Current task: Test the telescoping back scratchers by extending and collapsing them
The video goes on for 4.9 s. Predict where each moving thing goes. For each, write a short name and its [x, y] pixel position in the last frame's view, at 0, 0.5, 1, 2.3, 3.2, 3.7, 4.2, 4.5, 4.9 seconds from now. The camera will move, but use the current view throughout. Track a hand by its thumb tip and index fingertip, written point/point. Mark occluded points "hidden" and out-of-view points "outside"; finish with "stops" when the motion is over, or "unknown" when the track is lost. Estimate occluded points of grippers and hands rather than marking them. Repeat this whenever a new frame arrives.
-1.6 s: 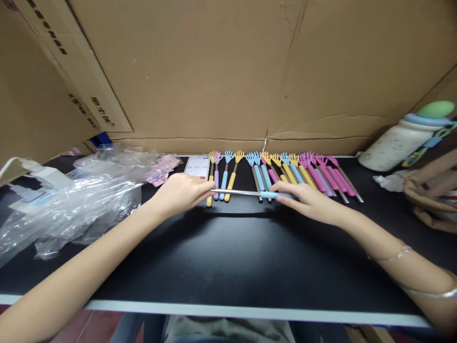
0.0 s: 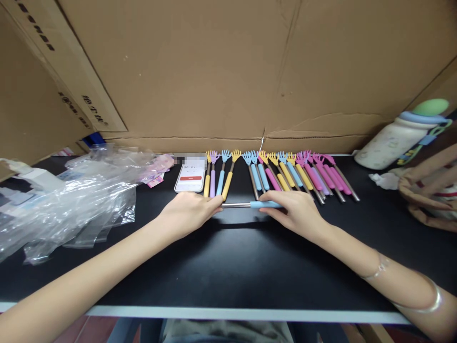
blue telescoping back scratcher: [231, 205] [231, 209] [232, 213] [236, 217] [238, 199] [244, 203] [249, 197] [250, 194] [252, 184]
left hand: [218, 207]/[211, 206] [220, 211]/[213, 209] [223, 214]/[213, 215] [231, 219]/[221, 220] [212, 207]/[209, 204] [197, 211]/[193, 217] [188, 205]/[186, 212] [182, 203]/[184, 210] [172, 192]/[172, 197]
right hand: [261, 208]/[262, 203] [260, 211]/[260, 204] [257, 216]/[257, 217] [254, 219]/[248, 214] [276, 201]/[272, 198] [307, 207]/[310, 214] [325, 200]/[330, 211] [334, 196]/[339, 209] [349, 191]/[350, 201]

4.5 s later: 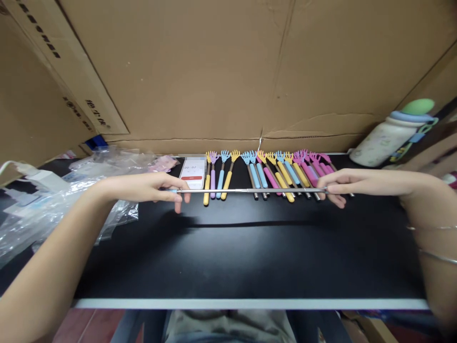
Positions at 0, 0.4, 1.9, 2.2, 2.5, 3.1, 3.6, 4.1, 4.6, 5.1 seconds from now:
blue telescoping back scratcher: [248, 191] [251, 182] [249, 177] [249, 176] [249, 179] [250, 166] [247, 172] [245, 178] [238, 190] [232, 185]
left hand: [184, 200]/[186, 207] [175, 190]/[174, 196] [166, 179]/[166, 176] [162, 180]/[162, 175] [164, 184]/[163, 181] [165, 172]/[162, 170] [175, 176]/[172, 173] [194, 187]/[192, 184] [203, 191]/[200, 187] [195, 186]/[190, 183]
right hand: [328, 191]/[333, 203] [343, 186]/[344, 196] [336, 184]/[335, 192] [342, 183]/[337, 190] [341, 181]/[341, 188] [339, 168]/[339, 169] [324, 171]/[329, 180] [303, 178]/[308, 184] [282, 194]/[282, 196] [285, 189]/[286, 192]

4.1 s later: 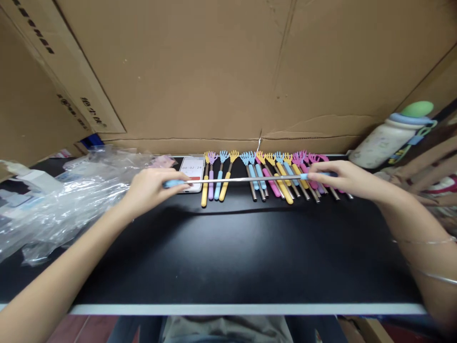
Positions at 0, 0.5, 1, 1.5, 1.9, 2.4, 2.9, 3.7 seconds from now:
blue telescoping back scratcher: [244, 179] [237, 192] [230, 186] [231, 186] [229, 208] [230, 213] [229, 211] [235, 226]
left hand: [191, 188]/[190, 185] [201, 192]/[198, 188] [192, 187]/[188, 184] [196, 189]/[190, 190] [214, 206]/[205, 205] [219, 211]/[211, 212] [217, 211]/[212, 208] [229, 226]/[219, 226]
right hand: [303, 180]/[307, 186] [281, 196]/[281, 198] [284, 191]/[285, 193] [282, 189]/[288, 191] [259, 214]/[267, 214] [258, 215]/[265, 213] [255, 215]/[263, 211] [250, 226]/[251, 225]

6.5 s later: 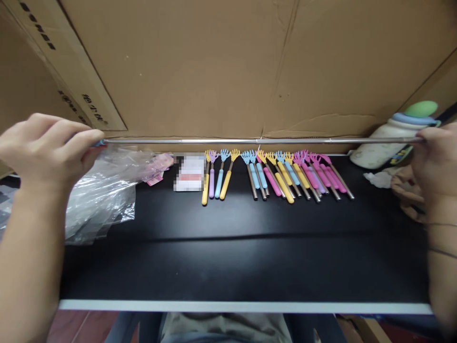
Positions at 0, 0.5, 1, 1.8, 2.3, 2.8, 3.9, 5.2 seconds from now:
blue telescoping back scratcher: [258, 141] [254, 135] [263, 143] [243, 177] [239, 180] [231, 188] [236, 181] [237, 203]
left hand: [103, 139]/[99, 139] [100, 133]/[98, 125] [136, 146]/[132, 140] [192, 181]/[188, 179] [189, 180]/[184, 180] [194, 185]/[188, 184] [191, 176]/[188, 178] [211, 199]/[209, 201]

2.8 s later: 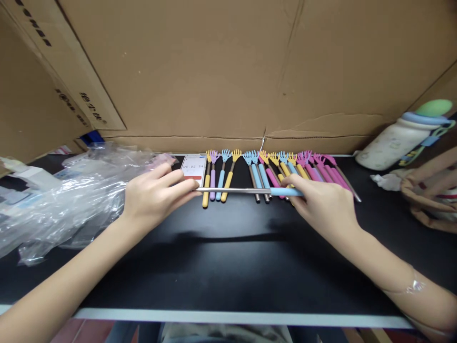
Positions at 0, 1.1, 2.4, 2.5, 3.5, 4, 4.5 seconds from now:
blue telescoping back scratcher: [233, 191] [237, 183] [239, 206] [242, 210] [254, 177] [264, 187] [266, 186]
left hand: [194, 187]/[188, 186] [191, 178]/[187, 179] [212, 202]/[210, 204] [217, 210]/[216, 208] [173, 174]/[171, 172] [129, 180]/[124, 178] [113, 176]/[109, 180]
right hand: [288, 187]/[289, 187] [287, 187]/[292, 183] [265, 211]/[273, 209] [262, 214]/[267, 211] [317, 181]/[316, 178] [385, 199]/[391, 191] [399, 196]/[405, 190]

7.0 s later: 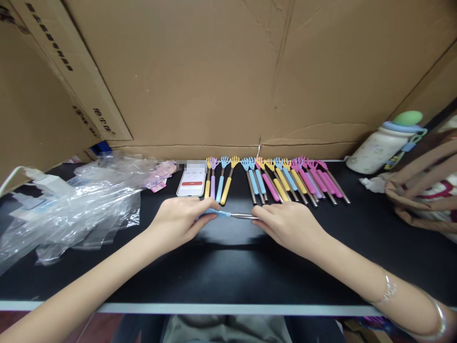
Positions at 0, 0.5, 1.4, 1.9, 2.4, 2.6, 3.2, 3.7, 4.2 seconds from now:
blue telescoping back scratcher: [241, 215] [246, 192] [258, 194] [255, 191] [255, 199] [246, 212] [248, 226] [242, 212] [245, 192]
left hand: [213, 213]/[215, 209] [140, 192]/[141, 192] [119, 188]/[118, 192] [122, 190]/[117, 191] [145, 199]/[142, 201] [183, 209]/[179, 213] [214, 219]/[211, 222] [210, 209]/[210, 209] [133, 191]/[133, 193]
right hand: [255, 216]/[263, 218] [342, 198]/[346, 196] [373, 203]/[382, 197] [374, 197]/[385, 195] [351, 206]/[361, 203] [298, 213]/[308, 210] [273, 228]/[286, 228] [259, 214]/[259, 211] [346, 198]/[345, 191]

